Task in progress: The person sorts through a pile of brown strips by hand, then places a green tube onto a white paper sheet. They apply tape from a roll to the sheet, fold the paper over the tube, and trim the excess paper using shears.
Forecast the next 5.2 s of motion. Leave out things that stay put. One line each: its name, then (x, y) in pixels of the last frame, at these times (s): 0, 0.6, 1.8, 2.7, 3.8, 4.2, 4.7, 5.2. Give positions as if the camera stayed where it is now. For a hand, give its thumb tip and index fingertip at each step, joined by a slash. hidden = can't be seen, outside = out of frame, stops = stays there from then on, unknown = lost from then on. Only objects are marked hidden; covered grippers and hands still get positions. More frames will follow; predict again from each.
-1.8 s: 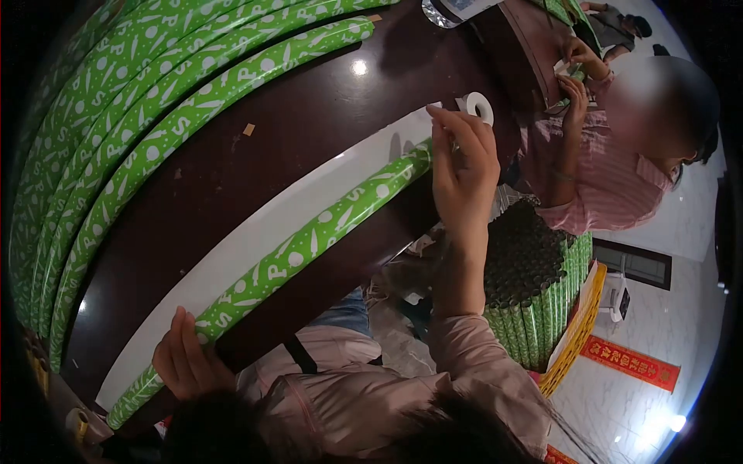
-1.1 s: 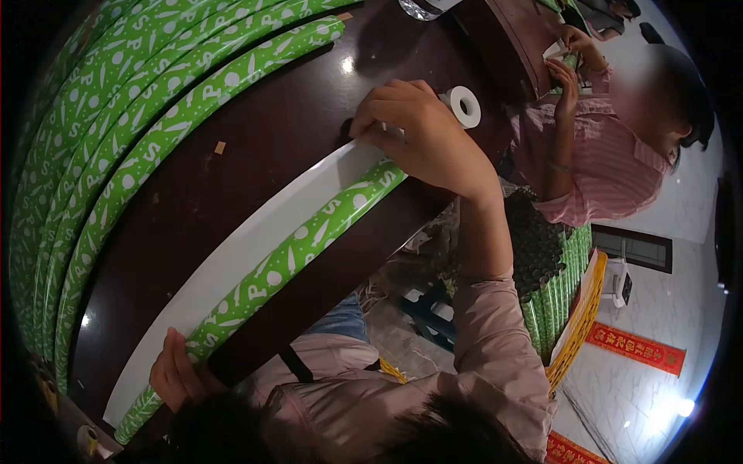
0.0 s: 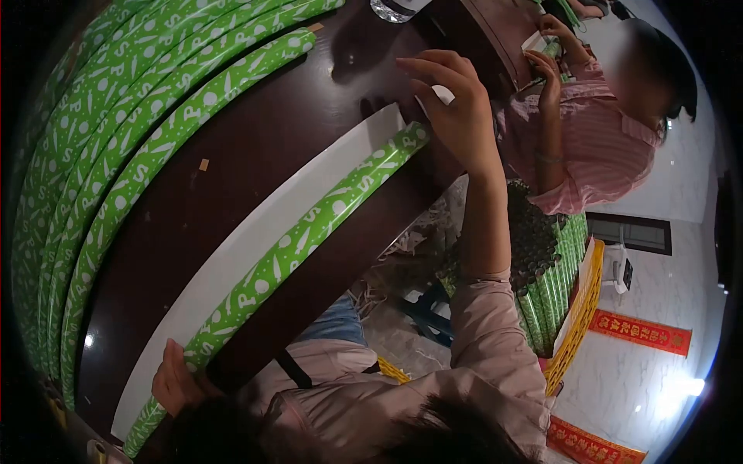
green patterned tube with white paper flap: (276, 262) (274, 256) (227, 330) (157, 373) (164, 377) (163, 380) (165, 375) (157, 360)
left hand: (192, 364)/(171, 342) (194, 363)/(170, 339) (198, 373)/(180, 352) (220, 364)/(194, 339) (214, 389)/(206, 381) (207, 397)/(201, 390) (215, 391)/(219, 387) (210, 372)/(202, 355)
right hand: (418, 86)/(404, 66) (391, 111)/(385, 95) (433, 85)/(426, 76) (124, 444)/(114, 439) (110, 434)/(104, 432) (113, 438)/(106, 442) (113, 438)/(108, 443) (102, 447)/(96, 444)

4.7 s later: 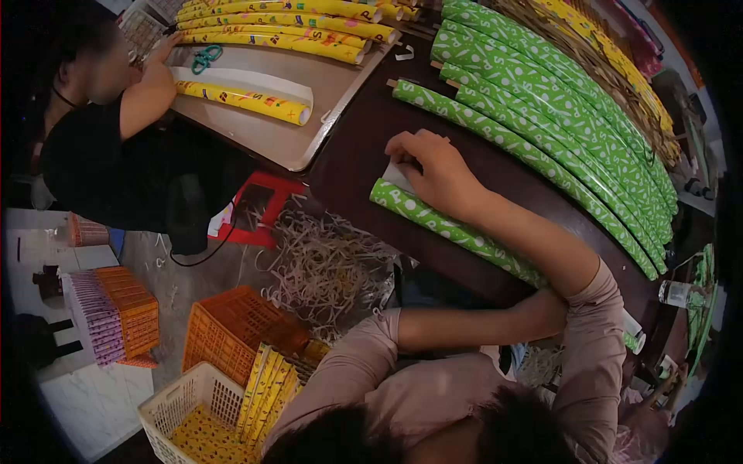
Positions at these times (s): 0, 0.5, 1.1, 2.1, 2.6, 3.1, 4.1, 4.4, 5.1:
teal-handled shears: (206, 58) (206, 58) (195, 62) (415, 80) (597, 303) (589, 306) (651, 363) (648, 361) (648, 354)
green patterned tube with white paper flap: (502, 258) (508, 248) (475, 214) (498, 241) (555, 282) (580, 301) (568, 311) (570, 314) (557, 314)
left hand: (561, 316)/(559, 317) (562, 308)/(564, 298) (549, 321)/(554, 311) (558, 296)/(559, 289) (555, 294)/(559, 289) (549, 297)/(572, 284) (548, 293)/(561, 275) (551, 302)/(564, 279) (533, 286)/(550, 271)
right hand: (406, 167)/(393, 153) (394, 138)/(391, 127) (217, 67)/(213, 61) (477, 111)/(464, 80) (585, 327)/(601, 317) (569, 334)/(583, 326) (657, 375)/(629, 382) (654, 367)/(629, 382) (654, 360)/(631, 379)

